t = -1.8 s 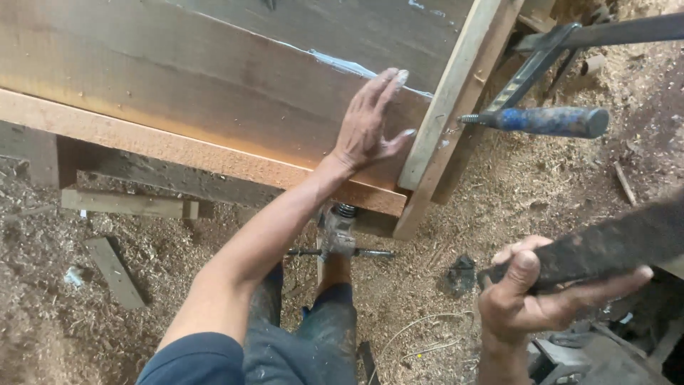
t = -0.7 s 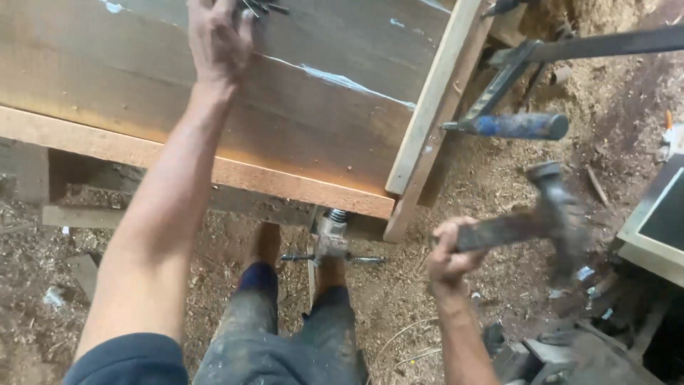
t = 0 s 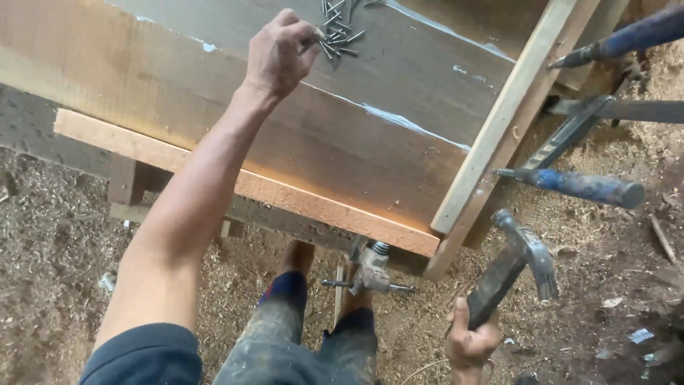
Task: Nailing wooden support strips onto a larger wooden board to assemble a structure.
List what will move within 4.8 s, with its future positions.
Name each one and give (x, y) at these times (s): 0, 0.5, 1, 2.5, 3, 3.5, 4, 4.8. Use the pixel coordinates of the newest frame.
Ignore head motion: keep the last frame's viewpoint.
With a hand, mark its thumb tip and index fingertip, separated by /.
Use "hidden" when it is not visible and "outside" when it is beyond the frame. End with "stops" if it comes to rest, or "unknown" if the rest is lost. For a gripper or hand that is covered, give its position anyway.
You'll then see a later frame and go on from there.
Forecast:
claw hammer with dark handle: (504, 273) (468, 245) (533, 187) (541, 155) (545, 193) (508, 186) (536, 124) (519, 125)
steel nail: (322, 38) (365, 38) (502, 127) hidden hidden hidden hidden hidden
steel nail: hidden hidden hidden hidden hidden (517, 64) (522, 78) hidden
left hand: (320, 44)/(321, 37) (360, 41)/(358, 37) (495, 131)/(522, 92) (419, 27)/(429, 14) (448, 35)/outside (514, 69)/(515, 64) (521, 85)/(521, 80) (447, 74)/(469, 36)
right hand: (462, 300)/(472, 293) (441, 289)/(482, 268) (488, 236)/(541, 218) (475, 210)/(538, 194) (477, 218)/(527, 215) (465, 227)/(513, 208) (496, 184)/(541, 147) (466, 178)/(518, 144)

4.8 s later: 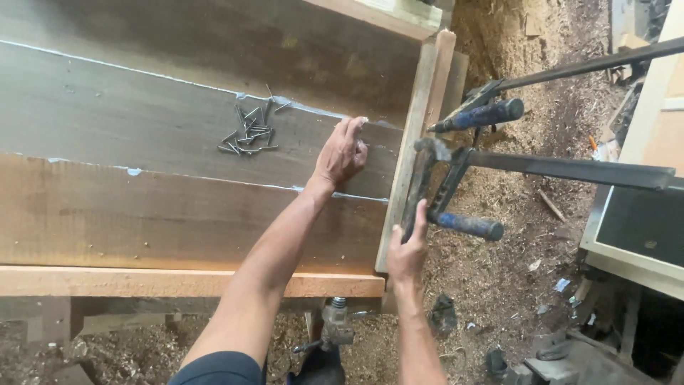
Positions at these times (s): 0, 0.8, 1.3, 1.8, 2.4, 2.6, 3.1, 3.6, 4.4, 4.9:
claw hammer with dark handle: (418, 184) (432, 188) (430, 180) (405, 176) (377, 244) (364, 243) (374, 197) (376, 214) (435, 126) (472, 93)
steel nail: hidden hidden hidden hidden hidden hidden (251, 74) (326, 90) (422, 110) hidden
left hand: (357, 145)/(365, 119) (357, 142)/(365, 117) (356, 148)/(363, 124) (357, 136)/(364, 114) (264, 102)/(254, 101) (245, 104)/(243, 105) (252, 77)/(252, 71) (307, 77)/(299, 84) (418, 116)/(433, 77) (370, 121)/(382, 78)
right hand: (392, 230)/(421, 199) (417, 232)/(459, 219) (404, 226)/(432, 195) (385, 219)/(412, 186) (348, 292)/(378, 269) (331, 287)/(358, 268) (344, 234)/(381, 214) (349, 247)/(362, 239) (417, 176)/(444, 138) (434, 151)/(479, 119)

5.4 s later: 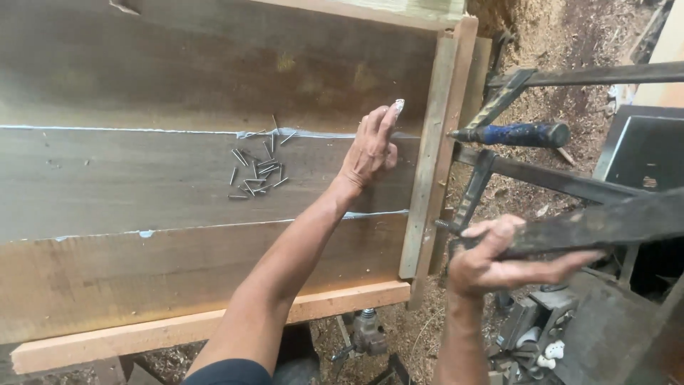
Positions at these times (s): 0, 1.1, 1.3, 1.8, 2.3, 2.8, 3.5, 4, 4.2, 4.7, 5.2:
claw hammer with dark handle: (609, 225) (551, 223) (430, 176) (379, 279) (395, 255) (509, 88) (547, 97) (435, 85) (502, 128) (553, 77) (591, 175)
steel nail: hidden hidden hidden (257, 129) (320, 91) (444, 47) hidden hidden hidden hidden hidden
left hand: (383, 146)/(398, 105) (383, 147)/(398, 107) (383, 144)/(397, 102) (261, 129)/(262, 121) (312, 89)/(312, 88) (441, 53)/(447, 24) (353, 63)/(365, 39) (345, 63)/(350, 36) (342, 59)/(347, 37) (347, 63)/(350, 37) (346, 61)/(347, 41)
right hand: (521, 229)/(588, 257) (469, 230)/(534, 252) (401, 221)/(435, 191) (350, 326)/(365, 310) (374, 309)/(394, 288) (463, 155)/(518, 119) (464, 152)/(522, 138) (408, 146)/(447, 103) (435, 177)/(487, 173) (476, 136)/(527, 112) (480, 163)/(515, 155)

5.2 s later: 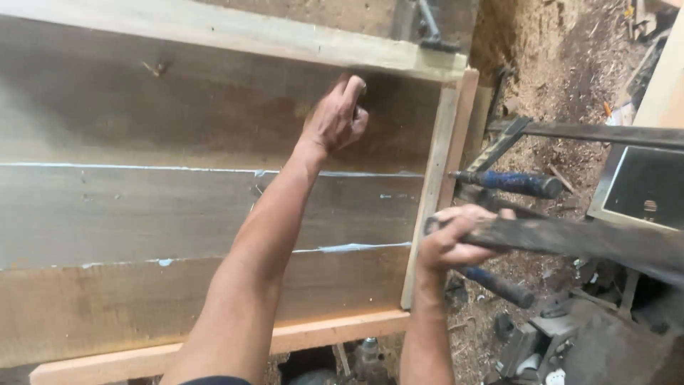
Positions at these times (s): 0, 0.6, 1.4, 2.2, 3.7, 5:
claw hammer with dark handle: (577, 240) (341, 336) (481, 340) (456, 283) outside (501, 365)
steel nail: hidden hidden (304, 224) (353, 286) (375, 323) hidden
left hand: (359, 110)/(360, 95) (286, 157)/(286, 154) (304, 227)/(302, 234) (362, 297)/(351, 276) (379, 327)/(377, 322) (401, 284)/(415, 270)
right hand: (479, 217)/(510, 215) outside/(317, 375) (452, 382)/(454, 372) (443, 324)/(446, 330) outside outside

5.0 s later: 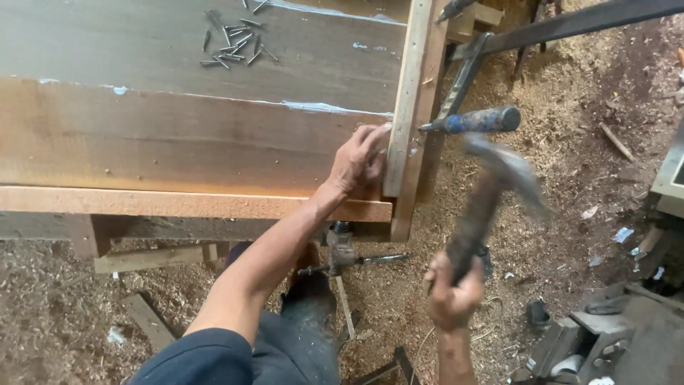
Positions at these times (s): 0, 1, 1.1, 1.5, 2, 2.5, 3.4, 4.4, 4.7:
claw hammer with dark handle: (478, 214) (521, 319) (412, 208) (414, 200) (475, 264) (402, 260) (412, 250) (435, 97) (480, 84)
left hand: (377, 153)/(388, 125) (356, 156)/(363, 143) (358, 154)/(363, 138) (236, 132)/(239, 117) (238, 55)/(237, 53) (222, 30)/(217, 43) (241, 43)/(228, 37) (409, 69)/(411, 25) (383, 68)/(380, 22)
right hand: (442, 258)/(439, 259) (451, 282)/(441, 269) (397, 241)/(405, 249) (404, 234)/(407, 240) (431, 279)/(411, 295) (371, 292)/(368, 293) (377, 285)/(377, 286) (411, 161)/(448, 129) (440, 168)/(485, 130)

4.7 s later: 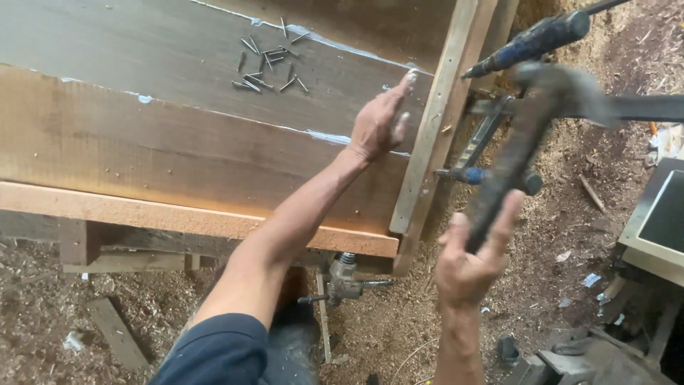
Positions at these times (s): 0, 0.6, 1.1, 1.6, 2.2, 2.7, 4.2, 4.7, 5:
claw hammer with dark handle: (515, 155) (445, 160) (442, 144) (445, 158) (372, 233) (380, 231) (453, 36) outside (505, 21)
left hand: (408, 114)/(415, 75) (367, 130)/(374, 87) (369, 131)/(372, 86) (344, 136)/(354, 89) (289, 97)/(275, 92) (324, 89)/(325, 67) (308, 67)/(311, 42) (302, 71)/(312, 53) (299, 73)/(308, 57)
right hand: (465, 224)/(519, 199) (443, 199)/(495, 177) (415, 199)/(448, 172) (402, 199)/(440, 178) (335, 275)/(362, 257) (351, 277)/(378, 257) (414, 87)/(461, 50) (466, 68)/(530, 27) (447, 89)/(496, 54)

